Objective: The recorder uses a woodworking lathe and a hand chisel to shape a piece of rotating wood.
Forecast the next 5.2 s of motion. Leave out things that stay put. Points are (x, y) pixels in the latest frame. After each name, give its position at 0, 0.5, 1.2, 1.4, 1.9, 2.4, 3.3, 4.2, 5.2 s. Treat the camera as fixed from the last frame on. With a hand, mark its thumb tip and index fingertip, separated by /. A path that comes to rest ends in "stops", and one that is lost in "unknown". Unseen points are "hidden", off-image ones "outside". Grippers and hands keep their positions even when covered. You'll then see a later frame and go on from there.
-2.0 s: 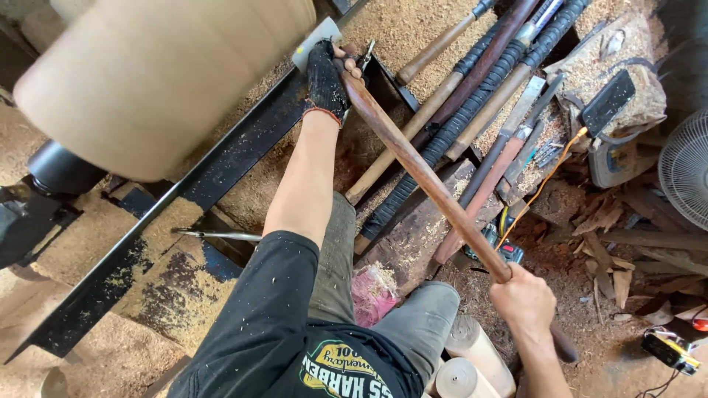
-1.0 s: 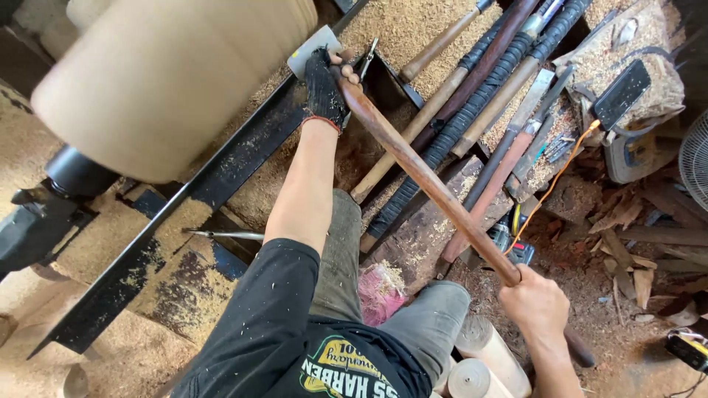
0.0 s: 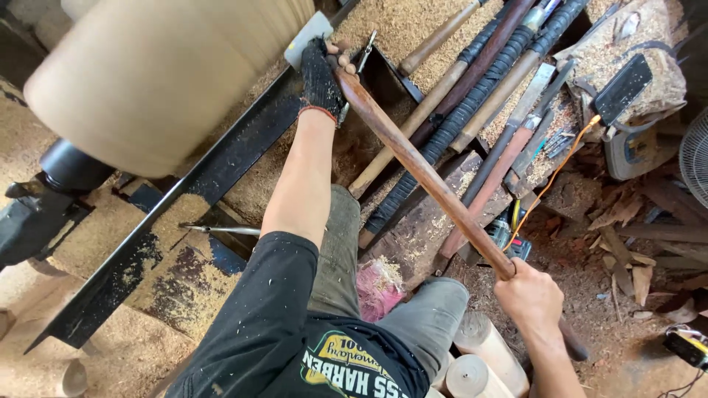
long wooden-handled wide chisel: (439, 191) (446, 193) (440, 191) (448, 191) (441, 190) (440, 188) (454, 190) (438, 194) (447, 190)
left hand: (332, 48)/(342, 48) (327, 46)/(329, 53) (329, 49)/(330, 57) (330, 56)/(338, 56) (326, 50)/(330, 53) (325, 47)/(327, 57) (314, 52)/(320, 61) (320, 57)/(322, 62) (315, 65)/(318, 64)
right hand: (506, 271)/(510, 268) (511, 270)/(517, 276) (503, 266)/(511, 271) (515, 265)/(522, 276) (506, 266)/(514, 267) (506, 265)/(513, 280) (521, 259)/(533, 267) (505, 263)/(515, 270) (519, 257)/(530, 263)

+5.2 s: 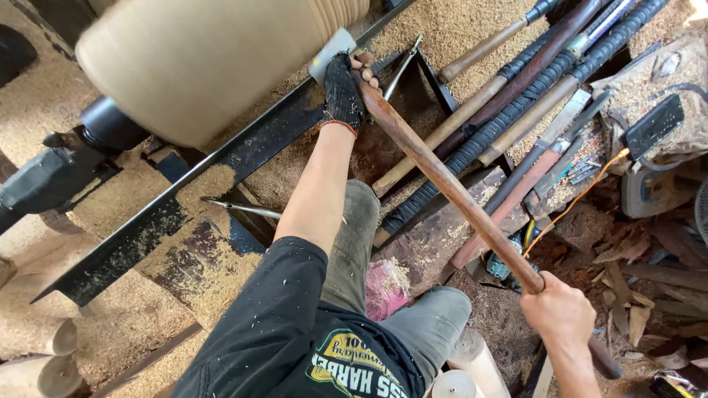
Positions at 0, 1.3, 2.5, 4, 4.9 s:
long wooden-handled wide chisel: (465, 202) (464, 204) (450, 205) (454, 211) (442, 210)
left hand: (351, 61)/(354, 61) (359, 66)/(364, 63) (350, 65)/(355, 64) (336, 70)/(340, 76) (335, 68)/(340, 77)
right hand: (527, 279)/(537, 286) (530, 286)/(541, 289) (515, 287)/(521, 290) (515, 292)/(527, 292) (506, 291)/(514, 298)

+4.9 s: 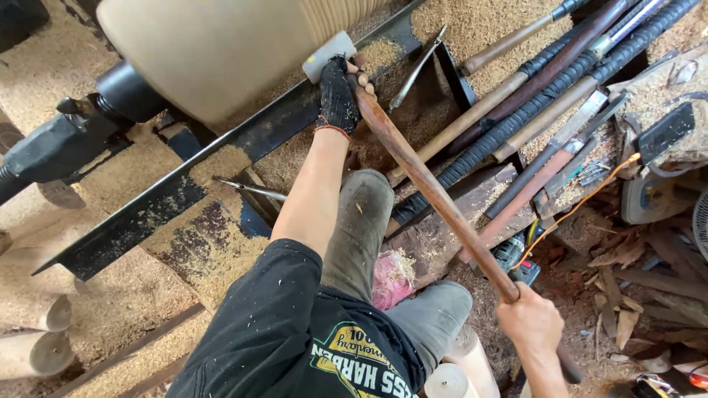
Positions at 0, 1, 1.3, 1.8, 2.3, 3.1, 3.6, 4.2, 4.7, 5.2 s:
long wooden-handled wide chisel: (445, 207) (450, 214) (438, 208) (441, 211) (438, 216) (438, 217) (431, 215) stops
left hand: (345, 60)/(349, 69) (339, 69)/(344, 68) (334, 62)/(341, 74) (333, 63)/(337, 71) (337, 70)/(342, 77) (331, 69)/(339, 79) (331, 72)/(335, 78) (325, 68)/(334, 79) (324, 71)/(330, 81) (323, 72)/(329, 81)
right hand: (504, 290)/(512, 297) (515, 291)/(524, 294) (501, 292)/(510, 295) (503, 291)/(510, 301) (495, 298)/(503, 299) (498, 300)/(507, 300) (491, 299)/(500, 299) (491, 301)/(498, 303) (487, 306)/(498, 303) (491, 302)/(503, 307)

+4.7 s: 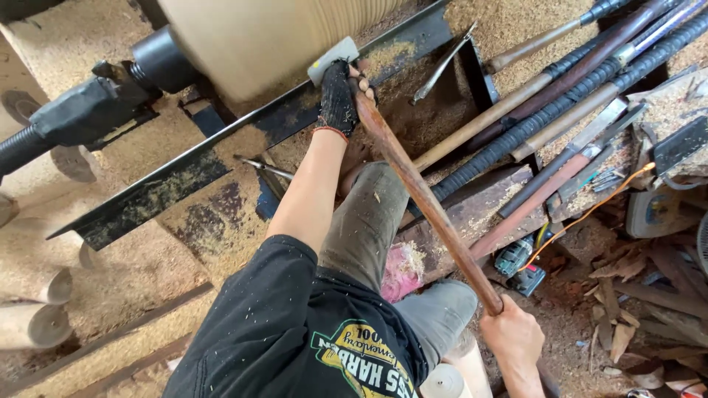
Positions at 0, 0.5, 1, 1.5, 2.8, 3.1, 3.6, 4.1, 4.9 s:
left hand: (345, 62)/(350, 73) (343, 63)/(348, 73) (348, 69)/(350, 74) (344, 72)/(345, 78) (333, 72)/(338, 81) (337, 71)/(343, 78) (333, 71)/(339, 80) (325, 70)/(334, 80) (352, 59)/(354, 68)

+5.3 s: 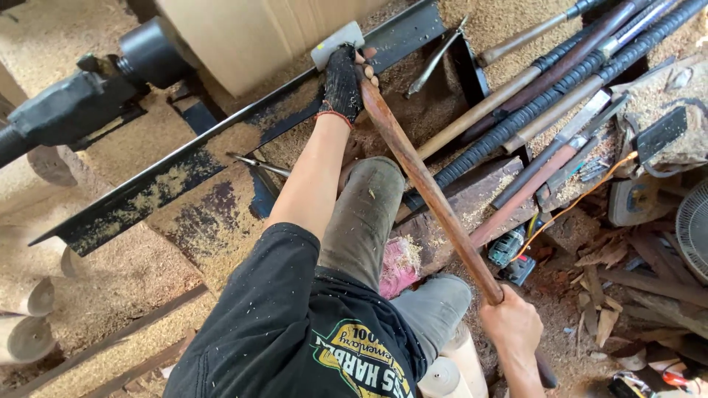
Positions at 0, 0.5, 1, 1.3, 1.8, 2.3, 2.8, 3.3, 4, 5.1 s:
long wooden-handled wide chisel: (436, 202) (452, 199) (462, 196) (466, 192) (476, 187) (480, 184) (481, 182) (483, 179) stops
left hand: (355, 54)/(355, 59) (369, 44)/(370, 52) (384, 46)/(382, 46) (388, 41)/(387, 43) (403, 33)/(401, 33) (401, 25)/(401, 36) (408, 20)/(408, 31) (419, 25)/(417, 25) (426, 15)/(423, 22) (428, 23)/(428, 22)
right hand: (487, 294)/(496, 292) (501, 289)/(512, 295) (513, 289)/(520, 294) (518, 287)/(522, 287) (523, 282)/(527, 286) (527, 278)/(535, 287) (530, 281)/(530, 292) (527, 279)/(529, 291) (517, 280)/(520, 283) (522, 276)/(524, 279)

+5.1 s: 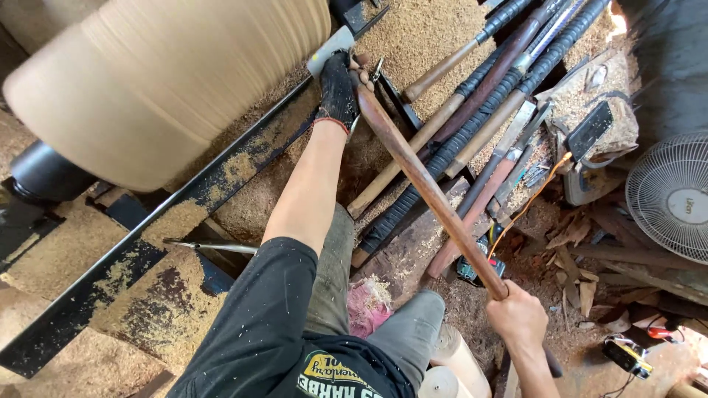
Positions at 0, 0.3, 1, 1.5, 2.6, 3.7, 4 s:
long wooden-handled wide chisel: (437, 199) (436, 198) (417, 222) (394, 251) (383, 262) (367, 262) (380, 256)
left hand: (355, 62)/(355, 60) (354, 58)/(352, 56) (320, 90)/(323, 95) (268, 123)/(273, 130) (250, 134)/(259, 142) (259, 126)/(266, 133) (255, 127)/(261, 135)
right hand: (494, 290)/(496, 292) (497, 290)/(496, 295) (475, 306)/(485, 302) (458, 318)/(469, 314) (453, 327)/(463, 327) (427, 333)/(438, 336) (454, 323)/(463, 323)

